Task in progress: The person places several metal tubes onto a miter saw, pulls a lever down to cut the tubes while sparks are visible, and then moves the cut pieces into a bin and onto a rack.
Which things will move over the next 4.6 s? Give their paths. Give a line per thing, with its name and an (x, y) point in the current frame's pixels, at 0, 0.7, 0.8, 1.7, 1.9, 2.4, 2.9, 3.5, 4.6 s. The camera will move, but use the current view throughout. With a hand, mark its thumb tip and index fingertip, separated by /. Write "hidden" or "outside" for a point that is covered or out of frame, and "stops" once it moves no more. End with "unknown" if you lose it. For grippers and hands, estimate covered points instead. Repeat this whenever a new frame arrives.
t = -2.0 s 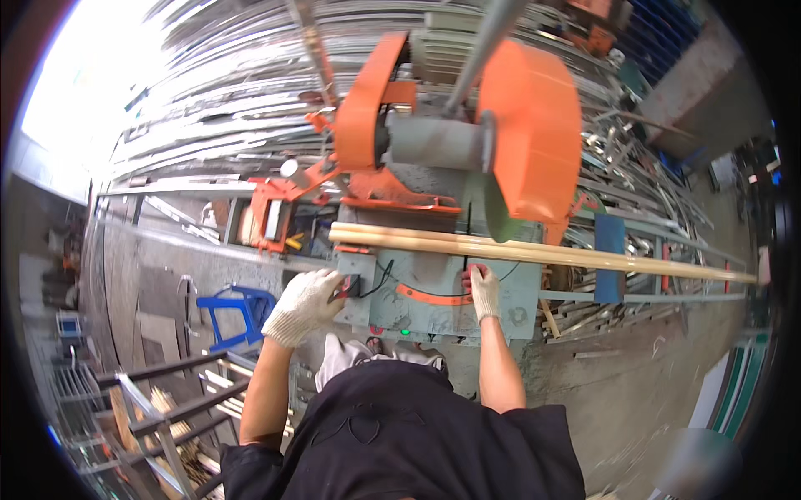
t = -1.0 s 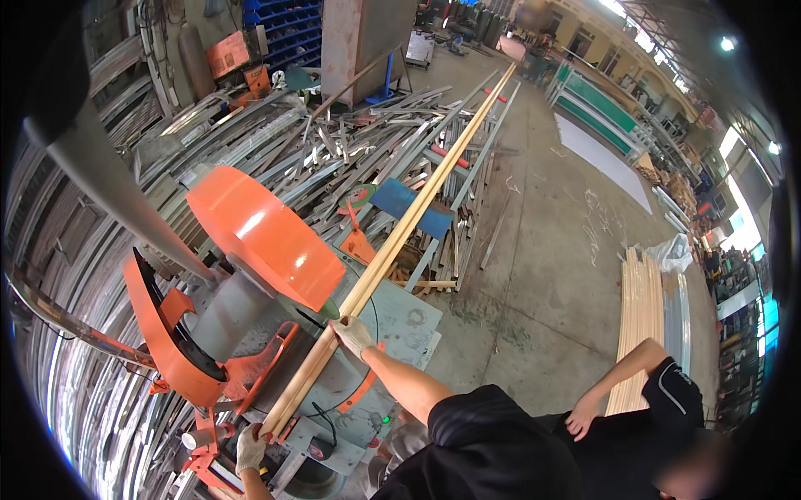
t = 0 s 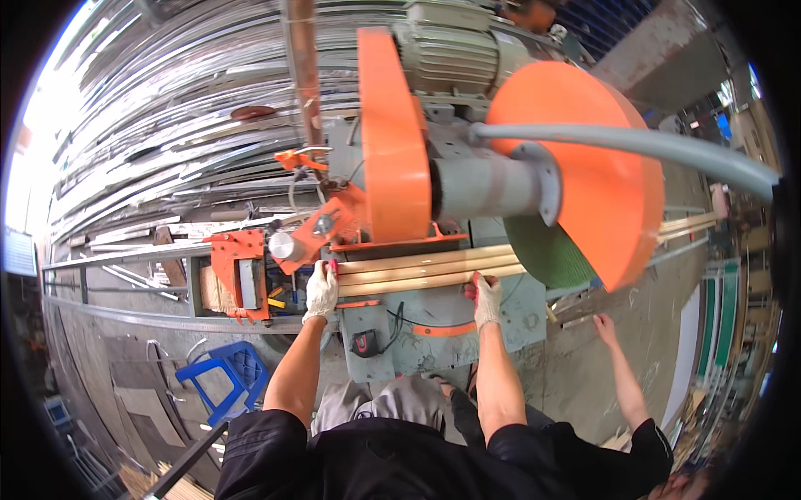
bundle of long beige metal tubes: (498, 260) (486, 253) (483, 252) (477, 252) (481, 251) (487, 253) (490, 253) (473, 253) (507, 265)
orange clamp with silver cylinder: (290, 244) (290, 244) (290, 244) (290, 244) (290, 244) (290, 244) (290, 244) (290, 244) (309, 255)
left hand: (333, 264)/(329, 264) (288, 254)/(289, 256) (284, 255)/(284, 257) (310, 281)/(311, 251) (312, 286)/(312, 251) (318, 290)/(314, 254) (291, 277)/(287, 254) (297, 288)/(289, 247) (334, 251)/(313, 248)
right hand: (478, 272)/(481, 276) (435, 272)/(442, 273) (431, 269)/(439, 272) (419, 266)/(424, 271) (421, 271)/(424, 273) (474, 342)/(470, 344) (452, 366)/(461, 366) (451, 366)/(460, 358) (447, 358)/(456, 363)

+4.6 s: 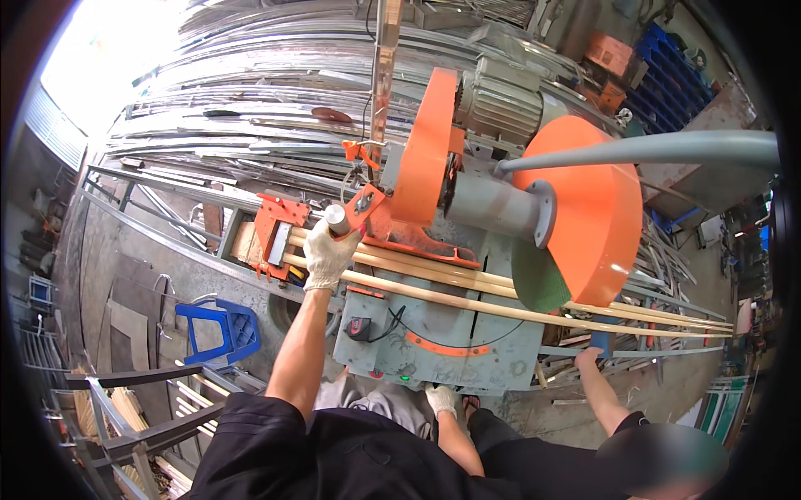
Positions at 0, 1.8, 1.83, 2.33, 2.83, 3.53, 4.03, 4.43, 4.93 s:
bundle of long beige metal tubes: (503, 291) (491, 288) (490, 289) (477, 286) (497, 287) (498, 290) (493, 294) (542, 302) (519, 290)
orange clamp with silver cylinder: (340, 219) (360, 230) stops
left hand: (362, 231)/(345, 223) (326, 267)/(335, 236) (325, 267)/(334, 236) (323, 255)/(331, 233) (321, 253)/(327, 231) (320, 252)/(320, 235) (322, 256)/(324, 232) (307, 263)/(315, 229) (293, 304)/(287, 274)
right hand: (428, 381)/(435, 391) (428, 390)/(440, 393) (428, 390)/(441, 394) (438, 397)/(444, 397) (440, 388)/(445, 381) (502, 345)/(494, 348) (534, 309)/(541, 308) (506, 393)/(501, 395) (482, 388)/(485, 389)

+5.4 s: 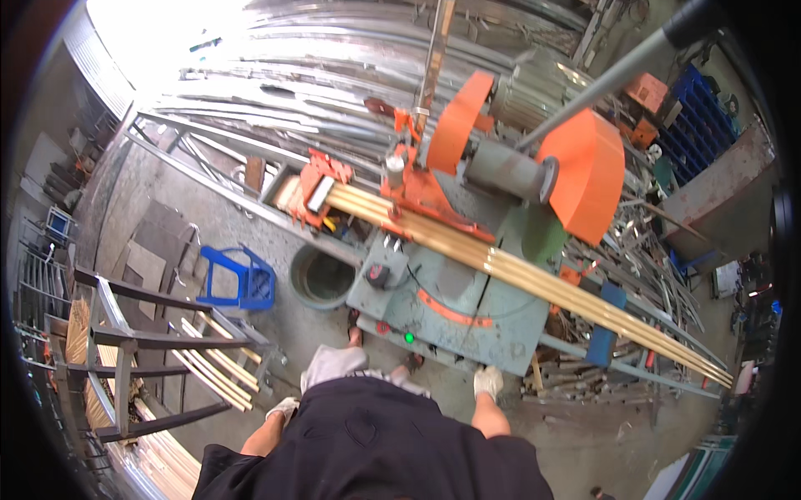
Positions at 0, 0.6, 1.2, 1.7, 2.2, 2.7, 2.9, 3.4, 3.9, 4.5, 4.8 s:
orange saw head with grey lever: (548, 175) (548, 175) (574, 162) (551, 179) (455, 228) (476, 238) (477, 245) (497, 257) (508, 263) stops
left hand: (306, 403)/(305, 399) (295, 369)/(296, 369) (292, 374)/(295, 374) (277, 414)/(281, 418) (287, 348)/(291, 348) (284, 372)/(287, 373) (277, 377)/(277, 380) (286, 357)/(288, 355) (271, 390)/(271, 392) (270, 380)/(271, 379) (259, 392)/(260, 392)
right hand: (483, 367)/(487, 373) (556, 336)/(551, 346) unknown

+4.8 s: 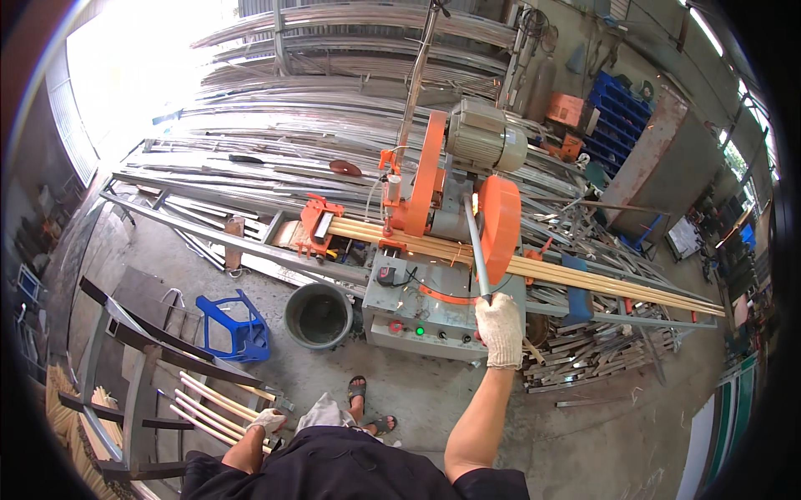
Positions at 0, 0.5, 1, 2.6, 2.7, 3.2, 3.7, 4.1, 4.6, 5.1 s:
bunch of short beige tube pieces: hidden hidden hidden (406, 241) (397, 240) (403, 245) (406, 237) (356, 252) (302, 328) (321, 329)
orange saw head with grey lever: (483, 222) (483, 226) (484, 226) hidden (491, 170) stops
left hand: (286, 419)/(286, 421) (293, 418)/(291, 419) (290, 426)/(288, 426) (342, 255)/(348, 245) (350, 244)/(358, 230) (350, 243)/(363, 228) (357, 234)/(364, 226) (288, 276)/(291, 263) (301, 363)/(295, 367) (336, 351)/(331, 355)

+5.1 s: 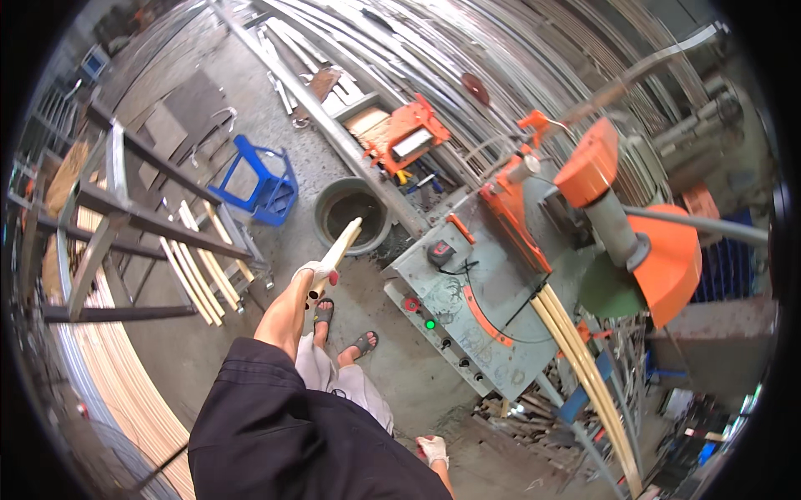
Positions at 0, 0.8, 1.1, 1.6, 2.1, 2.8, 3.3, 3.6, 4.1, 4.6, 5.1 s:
bundle of long beige metal tubes: (588, 375) (588, 375) (588, 375) (588, 375) (588, 375) (599, 385) (591, 383) (581, 362) (562, 318) (544, 274) (534, 273)
bunch of short beige tube pieces: (334, 255) (200, 363) (203, 269) (218, 234) (217, 226) stops
left hand: (334, 286)/(327, 285) (242, 413)/(236, 410) (232, 288)/(226, 292) (250, 269)/(246, 281) (263, 297)/(260, 298) (537, 312)/(553, 299) (526, 315)/(539, 303) (506, 284)/(520, 271) (453, 224)/(473, 208) (429, 176)/(448, 167) (452, 195)/(471, 186)
right hand: (421, 437)/(421, 439) (410, 366)/(411, 366) (416, 376)/(418, 379) (379, 403)/(386, 407) (374, 426)/(374, 430) (382, 433)/(376, 431) (368, 428)/(362, 427) (360, 412)/(354, 412) (359, 401)/(353, 401) (357, 396)/(352, 399) (383, 390)/(381, 393)

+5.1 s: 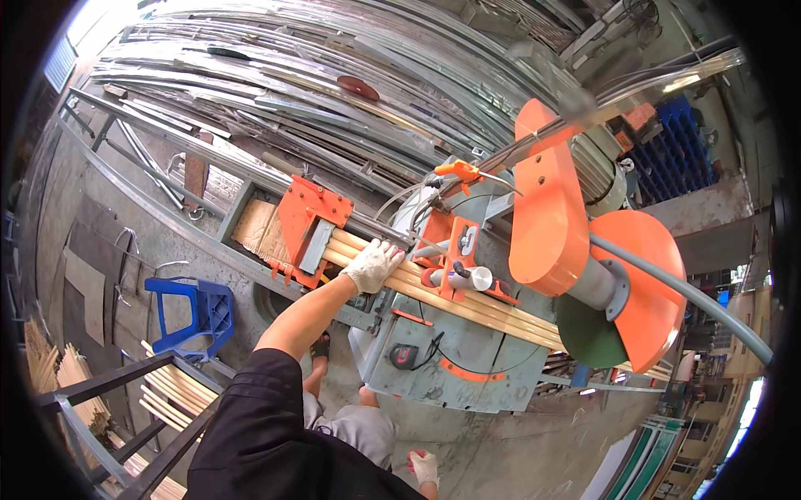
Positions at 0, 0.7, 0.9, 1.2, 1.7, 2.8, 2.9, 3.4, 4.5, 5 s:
bundle of long beige metal tubes: (503, 319) (526, 326) (521, 322) (519, 321) (531, 333) (576, 397) stops
orange saw head with grey lever: (611, 287) (611, 287) (611, 287) (611, 287) (611, 287) (574, 343) (571, 347) (566, 350) stops
left hand: (384, 275)/(400, 254) (381, 273)/(398, 251) (378, 274)/(394, 251) (376, 272)/(391, 247) (353, 267)/(370, 238) (285, 406)/(273, 381) (307, 413)/(296, 384) (270, 432)/(255, 416) (266, 438)/(263, 435) (271, 438)/(269, 439)
right hand: (411, 453)/(410, 454) (435, 408)/(438, 412) (436, 410)/(439, 414) (439, 408)/(442, 408) (638, 444)/(649, 429) (587, 499)/outside outside outside outside outside

